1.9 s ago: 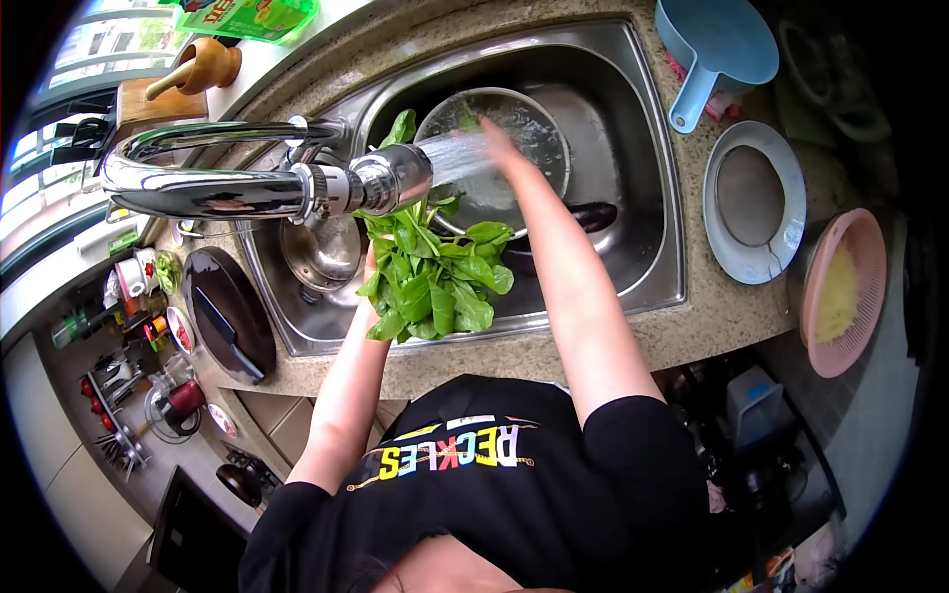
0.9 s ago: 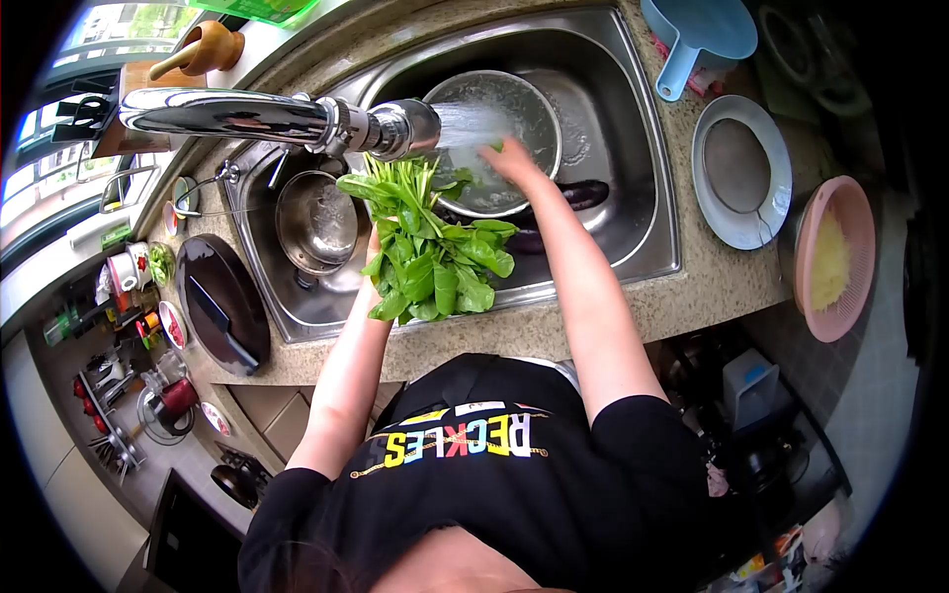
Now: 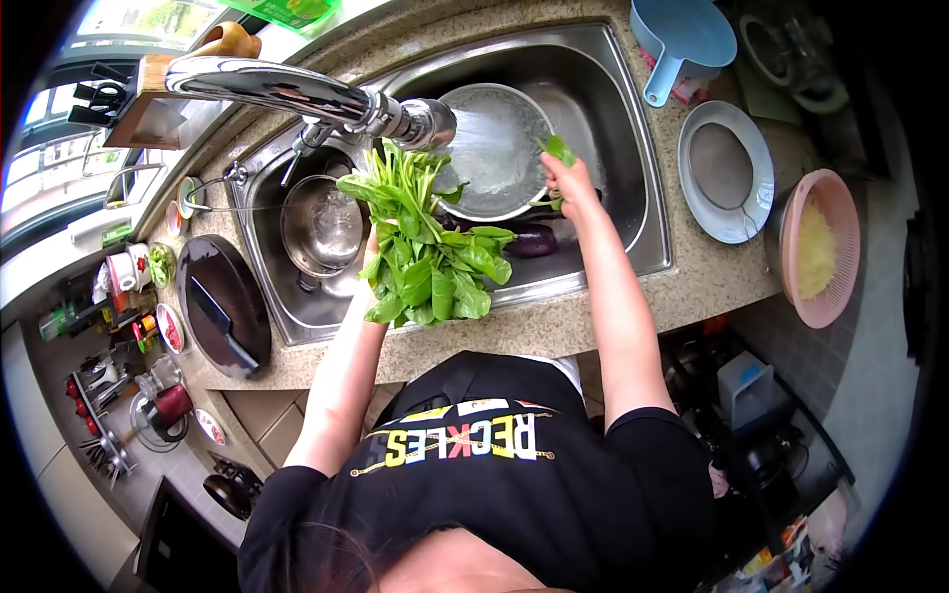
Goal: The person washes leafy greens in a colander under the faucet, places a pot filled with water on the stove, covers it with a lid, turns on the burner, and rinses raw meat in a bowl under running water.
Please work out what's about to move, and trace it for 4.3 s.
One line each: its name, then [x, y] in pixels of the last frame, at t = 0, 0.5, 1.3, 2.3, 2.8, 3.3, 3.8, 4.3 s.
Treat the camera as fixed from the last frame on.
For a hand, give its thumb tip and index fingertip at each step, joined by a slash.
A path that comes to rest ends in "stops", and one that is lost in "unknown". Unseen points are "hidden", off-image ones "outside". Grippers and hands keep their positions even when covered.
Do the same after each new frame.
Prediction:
bunch of leafy greens: [424, 243] [422, 239] [421, 232] [420, 230] [441, 199] [498, 171] [490, 181] [479, 181]
round steel bowl: [489, 153] [491, 152] [498, 149] [523, 140] [495, 145] [487, 159] [475, 168] [470, 173]
single green leaf: [558, 150] [560, 173] [566, 154] [572, 124] [568, 159] [569, 154] [549, 145] [550, 148]
left hand: [376, 216]/[409, 204] [374, 219]/[409, 206] [372, 225]/[409, 208] [369, 234]/[402, 219] [394, 187]/[430, 177] [483, 142]/[479, 127] [461, 124]/[460, 120] [429, 196]/[399, 174]
right hand: [539, 155]/[545, 162] [534, 182]/[541, 174] [540, 164]/[543, 155] [565, 147]/[575, 144] [544, 167]/[550, 161] [547, 170]/[551, 161] [530, 165]/[534, 157] [535, 160]/[539, 156]

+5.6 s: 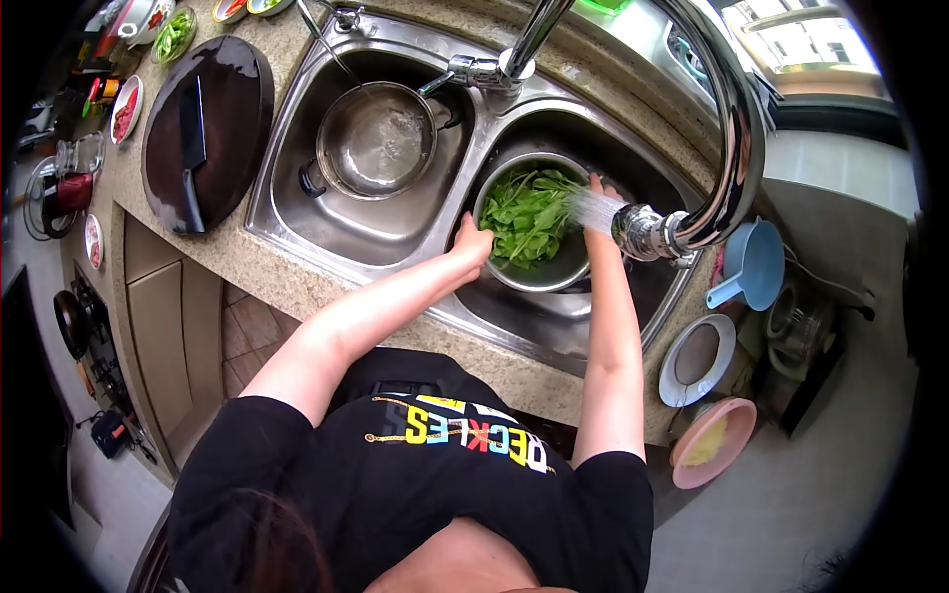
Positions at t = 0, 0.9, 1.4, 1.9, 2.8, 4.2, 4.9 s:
left hand: [487, 232]/[474, 214] [481, 242]/[475, 223] [500, 250]/[495, 205] [558, 245]/[555, 185] [534, 218]/[519, 173] [520, 224]/[535, 195] [533, 234]/[538, 189]
right hand: [580, 196]/[593, 175] [584, 218]/[587, 206] [566, 234]/[568, 230] [594, 207]/[600, 194] [561, 225]/[567, 226] [548, 230]/[566, 226] [560, 223]/[574, 216]

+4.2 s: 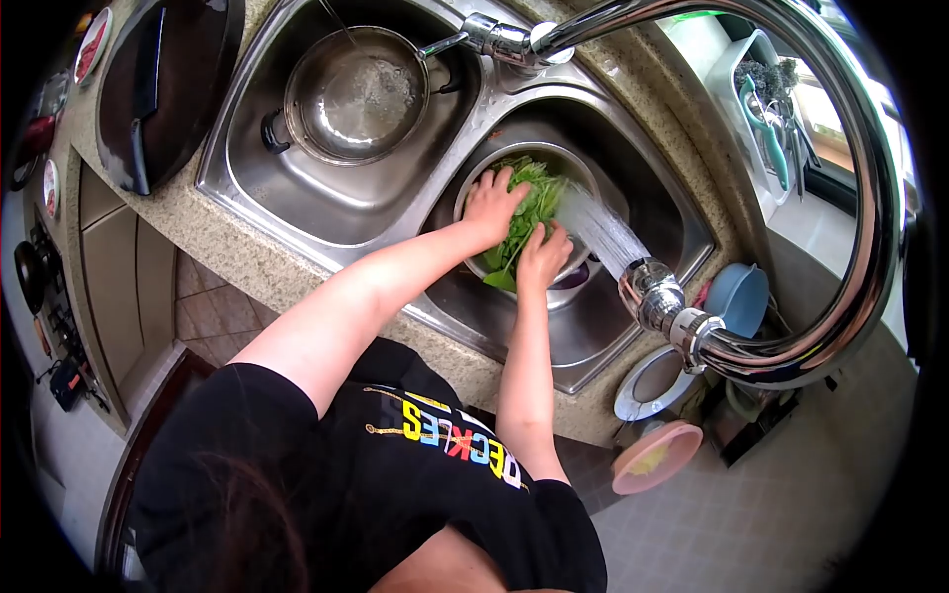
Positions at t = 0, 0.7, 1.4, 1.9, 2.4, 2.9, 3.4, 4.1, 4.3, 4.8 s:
bunch of leafy greens: [526, 215] [527, 216] [530, 215] [517, 191] [511, 205] [491, 227] [436, 340] stops
steel pot with black handles: [357, 95] [357, 95] [357, 95] [357, 95] [357, 95] [357, 95] [357, 95] [357, 94] [365, 95] [328, 130]
left hand: [504, 212]/[527, 184] [517, 229]/[534, 182] [507, 215]/[533, 184] [514, 225]/[530, 193] [496, 245]/[514, 233] [264, 124]/[275, 120] outside outside/[322, 7] [273, 105]/[284, 97] [221, 223]/[229, 218]
right hand: [534, 226]/[553, 223] [549, 220]/[565, 215] [538, 226]/[567, 221] [518, 212]/[551, 193] [523, 231]/[544, 212] [497, 252]/[510, 240] [464, 248]/[476, 231] [363, 145]/[381, 138] [372, 154]/[376, 143] [363, 191]/[372, 173]

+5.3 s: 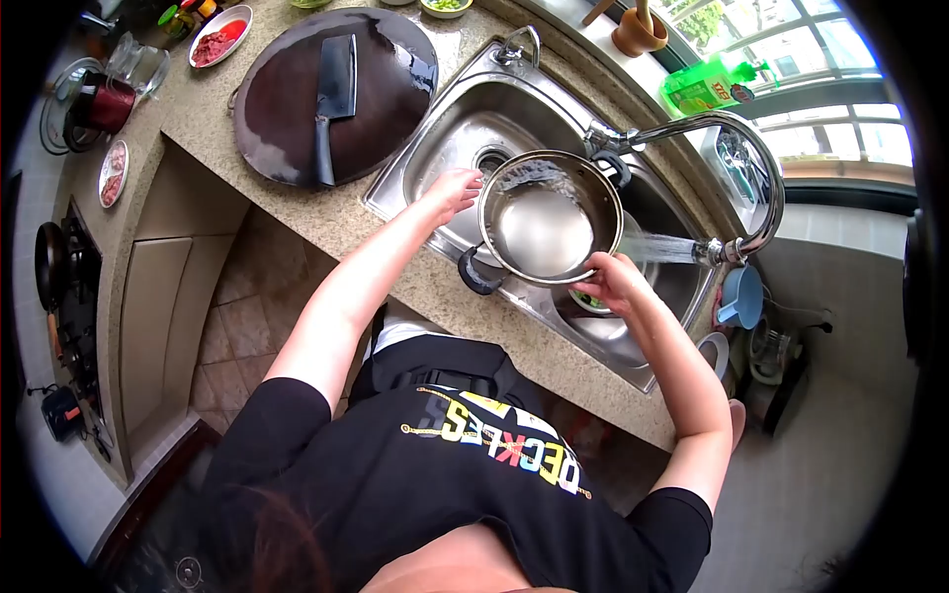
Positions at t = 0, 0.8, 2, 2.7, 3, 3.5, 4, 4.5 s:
steel pot with black handles: [550, 218] [569, 226] [561, 241] [534, 262] [409, 313] [190, 398] [124, 428] [83, 415]
left hand: [477, 171]/[482, 174] [480, 192]/[483, 179] [478, 224]/[482, 211] [422, 293]/[443, 284] [339, 408]/[357, 379] [213, 469]/[198, 442] [151, 477]/[144, 461] [103, 454]/[99, 449]
right hand: [588, 261]/[579, 260] [613, 265]/[604, 266] [591, 305]/[582, 298] [578, 324]/[568, 316] [478, 346]/[472, 337] [222, 419]/[229, 413] [125, 427]/[137, 426] [82, 409]/[88, 405]

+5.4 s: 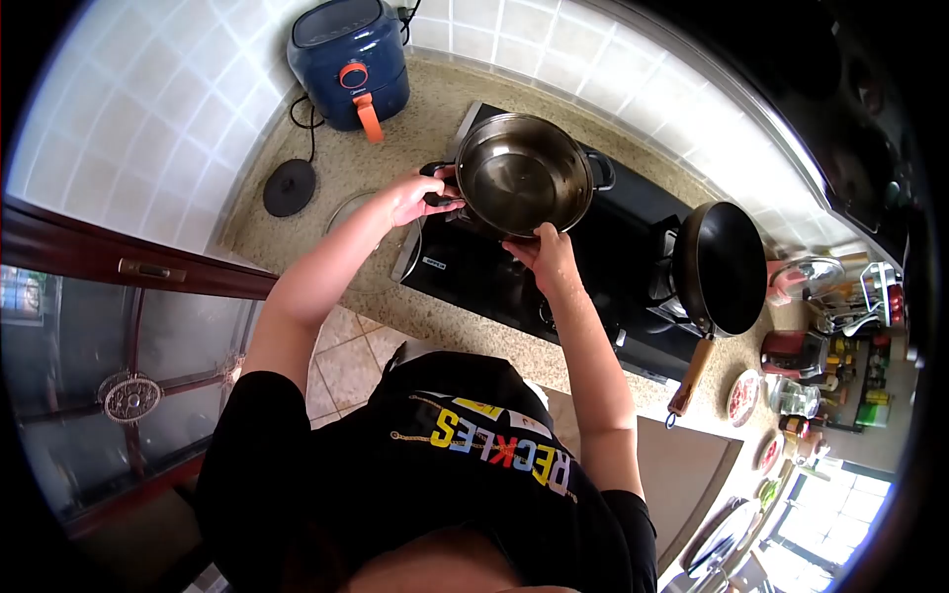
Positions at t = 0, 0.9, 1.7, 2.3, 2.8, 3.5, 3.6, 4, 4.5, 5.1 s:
glass lid with black knob: [353, 215] [353, 215] [374, 226] [534, 162] [535, 163] [538, 170] [538, 170] [538, 170] hidden hidden
stove burner knob: [547, 314] [547, 314] [547, 311] [548, 310] [551, 311] [553, 310] [552, 310] [558, 314] [573, 331] hidden
left hand: [442, 192]/[462, 172] [414, 166]/[409, 166] [373, 224]/[352, 207] [543, 153]/[535, 131] [551, 158]/[542, 135] [510, 160]/[503, 135] [485, 178]/[482, 160] [480, 313]/[484, 301] [552, 396]/[560, 390] [600, 526]/[605, 520]
right hand: [540, 228]/[522, 227] [558, 267]/[554, 267] [545, 305]/[560, 320] [543, 312]/[563, 311] [553, 320]/[562, 308] [554, 317]/[563, 306] [555, 317]/[563, 307] [554, 327]/[575, 321] [561, 447]/[571, 446] [583, 555]/[587, 552]

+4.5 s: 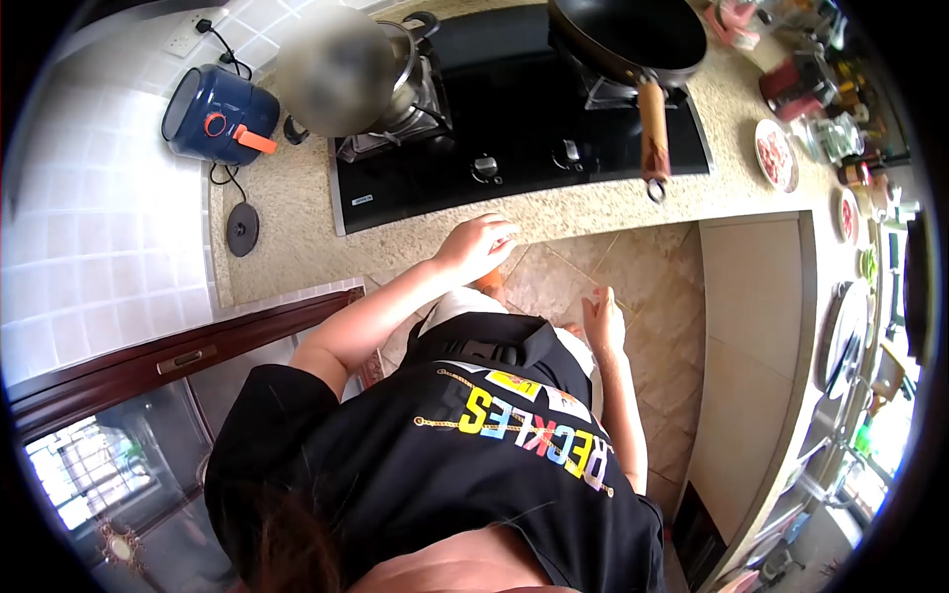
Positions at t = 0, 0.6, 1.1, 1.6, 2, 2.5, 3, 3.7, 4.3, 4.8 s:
large chrome gooseneck faucet: hidden hidden [844, 500] [844, 500] [844, 500] [857, 486] [861, 473] [874, 449] [869, 449] [860, 454]
left hand: [511, 243]/[517, 233] [684, 375]/[688, 366] [767, 435]/[770, 432] [809, 438]/[810, 438] [815, 444]/[816, 441] [812, 457]/[813, 453] [819, 443]/[819, 438] [839, 403]/[836, 400] [824, 410]/[823, 411] [834, 417]/[834, 418]
right hand: [587, 300]/[598, 294] [695, 419]/[699, 414] [711, 469]/[711, 467] [776, 498]/[777, 496] [818, 515]/[822, 522] [823, 501]/[829, 503] [834, 475]/[844, 473] [861, 426]/[865, 429] [855, 434]/[860, 434] [850, 443]/[857, 439]

